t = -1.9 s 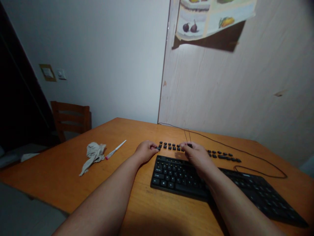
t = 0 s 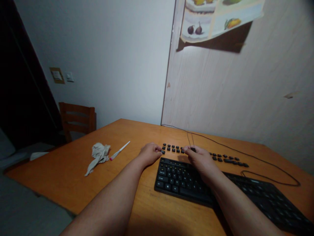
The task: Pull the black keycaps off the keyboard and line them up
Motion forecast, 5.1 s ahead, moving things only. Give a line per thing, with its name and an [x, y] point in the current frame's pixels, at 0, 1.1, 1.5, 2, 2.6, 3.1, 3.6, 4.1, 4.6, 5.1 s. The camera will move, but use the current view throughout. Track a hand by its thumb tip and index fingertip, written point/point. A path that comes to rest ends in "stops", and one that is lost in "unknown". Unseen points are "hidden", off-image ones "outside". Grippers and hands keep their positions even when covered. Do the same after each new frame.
wire keycap puller: [193, 149] [193, 151] [183, 150] [178, 155] [174, 160] [172, 161] [178, 154] [178, 155] [173, 158] [175, 159]
left hand: [161, 154]/[161, 153] [161, 149]/[163, 152] [164, 154]/[165, 158] [165, 158]/[168, 160] [166, 161]/[168, 164] stops
right hand: [185, 148]/[185, 153] [191, 142]/[185, 152] [179, 149]/[177, 150] [172, 158]/[171, 160] [171, 165]/[167, 164] [168, 165]/[165, 167] [172, 155]/[175, 161] [170, 156]/[174, 164] [166, 160]/[169, 166] [167, 160]/[171, 167]

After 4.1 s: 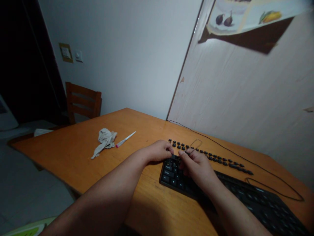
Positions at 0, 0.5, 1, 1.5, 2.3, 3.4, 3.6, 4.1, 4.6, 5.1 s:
wire keycap puller: [186, 152] [182, 154] [183, 155] [184, 156] [196, 152] [197, 150] [194, 152] [201, 151] [189, 151] [189, 154]
black keycap: hidden hidden hidden hidden [179, 161] [180, 152] stops
left hand: [171, 157]/[173, 158] [170, 157]/[173, 157] [171, 157]/[173, 157] [170, 157]/[173, 157] [170, 159]/[173, 158] [182, 158]/[183, 152] [181, 156]/[183, 152] [180, 154]/[180, 150] [179, 152]/[181, 149] [180, 151]/[180, 148]
right hand: [179, 151]/[181, 160] [174, 155]/[175, 161] [174, 155]/[177, 162] [175, 155]/[179, 162] [185, 150]/[187, 156] [188, 147]/[188, 150] [186, 148]/[184, 151] [195, 147]/[191, 148] [183, 153]/[181, 147] [182, 155]/[180, 152]

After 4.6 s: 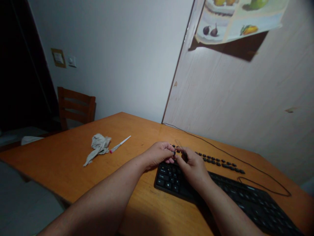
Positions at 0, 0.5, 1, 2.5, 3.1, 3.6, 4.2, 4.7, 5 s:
wire keycap puller: [184, 154] [183, 157] [187, 152] [174, 149] [174, 149] [180, 143] [197, 153] [191, 156] [187, 158]
black keycap: [175, 155] [175, 155] [181, 155] [169, 152] stops
left hand: [174, 155]/[175, 152] [174, 154]/[175, 151] [164, 143]/[164, 144] [161, 145]/[162, 149] [161, 145]/[162, 149] [161, 146]/[162, 149] [163, 146]/[164, 149] [167, 147]/[166, 152] [168, 148]/[167, 152]
right hand: [178, 156]/[176, 150] [176, 158]/[174, 154] [182, 155]/[181, 153] [172, 155]/[172, 155] [171, 154]/[171, 154] [176, 144]/[176, 148] [198, 145]/[190, 152] [184, 157]/[184, 158] [181, 160]/[179, 161]

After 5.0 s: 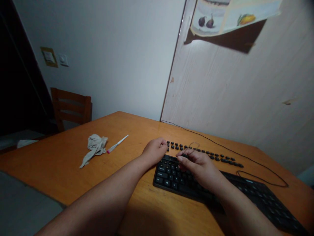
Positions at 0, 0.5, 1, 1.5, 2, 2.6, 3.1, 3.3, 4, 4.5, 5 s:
wire keycap puller: [185, 155] [182, 157] [179, 158] [183, 157] [186, 157] [198, 151] [196, 151] [196, 152] [219, 144] [223, 152] [214, 157]
black keycap: hidden hidden hidden hidden hidden [181, 157] [179, 156] [179, 155] [171, 148] [172, 144] [181, 142]
left hand: [166, 146]/[165, 150] [166, 147]/[166, 150] [166, 148]/[166, 151] [167, 148]/[167, 151] [168, 154]/[169, 154] [179, 161]/[181, 154] [181, 160]/[181, 155] [180, 159]/[179, 153] [174, 151]/[173, 148] [174, 145]/[173, 142] [184, 145]/[182, 141]
right hand: [179, 157]/[177, 159] [177, 160]/[175, 162] [174, 161]/[172, 164] [173, 157]/[177, 162] [177, 155]/[181, 162] [189, 145]/[191, 153] [188, 148]/[189, 155] [187, 147]/[189, 153] [210, 137]/[208, 141] [214, 150]/[211, 152] [209, 158]/[205, 156]

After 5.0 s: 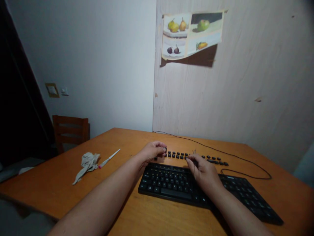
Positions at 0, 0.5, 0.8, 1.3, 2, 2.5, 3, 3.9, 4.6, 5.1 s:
wire keycap puller: [194, 159] [187, 159] [187, 159] [187, 159] [196, 158] [198, 158] [201, 159] [200, 159] [198, 159] [197, 161]
black keycap: [165, 149] [178, 158] [179, 159] [180, 159] [164, 151] [161, 155] [161, 158] stops
left hand: [167, 152]/[166, 148] [181, 160]/[177, 156] [179, 163]/[178, 158] [179, 162]/[181, 160] [163, 153]/[164, 152] [160, 154]/[159, 152] [160, 159]/[160, 157] [161, 160]/[160, 157] [155, 150]/[156, 150] [158, 154]/[160, 156]
right hand: [189, 161]/[187, 160] [182, 163]/[178, 158] [183, 163]/[178, 160] [184, 163]/[179, 159] [190, 159]/[188, 155] [192, 159]/[190, 155] [193, 158]/[191, 155] [193, 159]/[191, 156] [195, 157]/[190, 153] [188, 159]/[188, 157]

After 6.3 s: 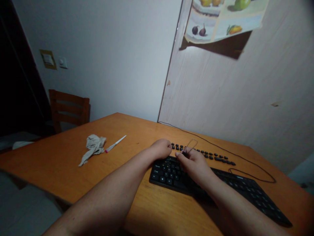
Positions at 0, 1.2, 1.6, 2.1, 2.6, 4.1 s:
wire keycap puller: [185, 153] [175, 159] [181, 158] [184, 158] [198, 152] [199, 149]
left hand: [171, 151]/[170, 153] [172, 153]/[172, 155] [172, 154]/[171, 157] [172, 155]/[170, 158] [176, 154]/[178, 153] [182, 154]/[184, 151]
right hand: [176, 153]/[179, 158] [171, 160]/[169, 158] [173, 158]/[175, 162] [176, 157]/[180, 163] [190, 148]/[191, 155] [193, 147]/[189, 147]

